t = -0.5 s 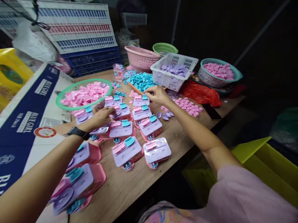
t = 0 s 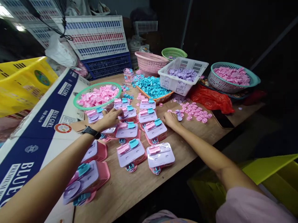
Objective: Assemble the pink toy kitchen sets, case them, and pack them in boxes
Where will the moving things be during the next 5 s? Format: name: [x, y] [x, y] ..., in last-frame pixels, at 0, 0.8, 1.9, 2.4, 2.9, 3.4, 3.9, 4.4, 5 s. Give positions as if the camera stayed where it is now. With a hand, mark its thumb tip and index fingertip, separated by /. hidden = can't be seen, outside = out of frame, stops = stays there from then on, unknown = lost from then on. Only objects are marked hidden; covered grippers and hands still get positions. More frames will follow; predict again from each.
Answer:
purple plastic burner disc: [169, 112] hidden [144, 106] stops
purple plastic burner disc: hidden hidden [170, 121] [162, 120] [154, 120] [144, 119] stops
purple plastic burner disc: hidden hidden hidden hidden hidden hidden [179, 118] [130, 133] hidden
left hand: [115, 119]/[122, 117] [135, 109]/[142, 106] [129, 111]/[137, 104] [128, 124]/[138, 119] [132, 123]/[141, 119] [136, 121]/[142, 118] [129, 131]/[137, 126] [102, 142]/[113, 136] [106, 143]/[118, 136]
right hand: [162, 117]/[164, 120] [146, 106]/[145, 109] [171, 123]/[170, 124] [146, 119]/[143, 121] [148, 120]/[145, 122] [157, 112]/[152, 114] [182, 121]/[179, 121] [138, 132]/[134, 134] [124, 133]/[125, 135]

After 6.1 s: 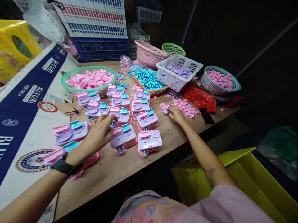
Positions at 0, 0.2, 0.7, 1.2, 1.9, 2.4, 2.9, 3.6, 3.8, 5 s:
purple plastic burner disc: [165, 111] [162, 113] [160, 116] [149, 119] [131, 131] [116, 141] stops
purple plastic burner disc: hidden hidden hidden hidden hidden hidden [163, 117] hidden hidden [143, 147]
left hand: [109, 128]/[117, 122] [112, 128]/[119, 122] [111, 130]/[118, 124] [105, 134]/[115, 127] [100, 157]/[115, 150] [108, 152]/[118, 143] [119, 159]/[129, 155] [130, 161]/[142, 157] [131, 161]/[145, 154] [134, 161]/[144, 157]
right hand: [170, 113]/[165, 112] [162, 115]/[160, 112] [161, 119]/[159, 117] [153, 123]/[148, 121] [119, 145]/[120, 147] [163, 112]/[158, 112] [163, 120]/[162, 121] [151, 148]/[145, 145] [150, 148]/[146, 149] [168, 115]/[166, 115]

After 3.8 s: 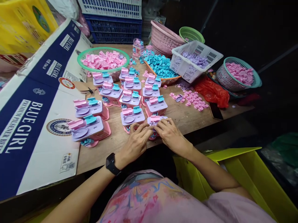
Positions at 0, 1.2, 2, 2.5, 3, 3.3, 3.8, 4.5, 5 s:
purple plastic burner disc: hidden [174, 101] [158, 109] hidden hidden hidden [155, 105] stops
left hand: [141, 138]/[154, 134] [143, 139]/[153, 136] [140, 120]/[149, 119] [143, 112]/[152, 112] [144, 111]/[151, 111] [143, 112]/[152, 112] [149, 109]/[156, 108] [150, 138]/[161, 129] [155, 140]/[163, 134]
right hand: [158, 130]/[154, 131] [177, 104]/[175, 104] [163, 111]/[159, 110] [160, 108]/[153, 108] [160, 108]/[153, 107] [160, 108]/[153, 108] [178, 100]/[175, 95] [174, 108]/[177, 103] [174, 104]/[174, 101]

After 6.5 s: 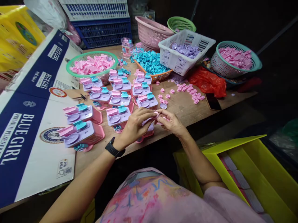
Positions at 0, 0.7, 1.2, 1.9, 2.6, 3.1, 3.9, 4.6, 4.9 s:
handful of pink plastic knobs: [161, 118] [157, 123] [157, 128] [160, 119] [164, 103] hidden hidden hidden hidden
round pink plastic knob: [156, 115] [147, 124] stops
left hand: [154, 120]/[159, 116] [143, 130]/[149, 126] [141, 133]/[149, 127] [150, 123]/[151, 121] [152, 104]/[152, 105] [147, 101]/[152, 102] [139, 105]/[153, 102] stops
right hand: [156, 116]/[153, 116] [147, 124]/[151, 128] [147, 127]/[152, 128] [150, 107]/[154, 115] [154, 100]/[154, 104] [152, 99]/[155, 102] [150, 97]/[156, 102] stops

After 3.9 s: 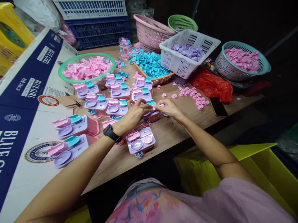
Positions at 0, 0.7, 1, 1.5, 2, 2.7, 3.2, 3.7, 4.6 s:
left hand: [139, 115]/[155, 111] [140, 116]/[154, 111] [141, 117]/[155, 110] [138, 116]/[152, 112] [138, 118]/[153, 112] [154, 103]/[156, 97] [146, 90]/[143, 91] [137, 100]/[147, 99] [134, 100]/[145, 101]
right hand: [151, 105]/[158, 110] [149, 107]/[155, 111] [150, 106]/[155, 110] [146, 109]/[157, 111] [148, 109]/[155, 113] [155, 85]/[150, 99] [141, 91]/[146, 91] unknown

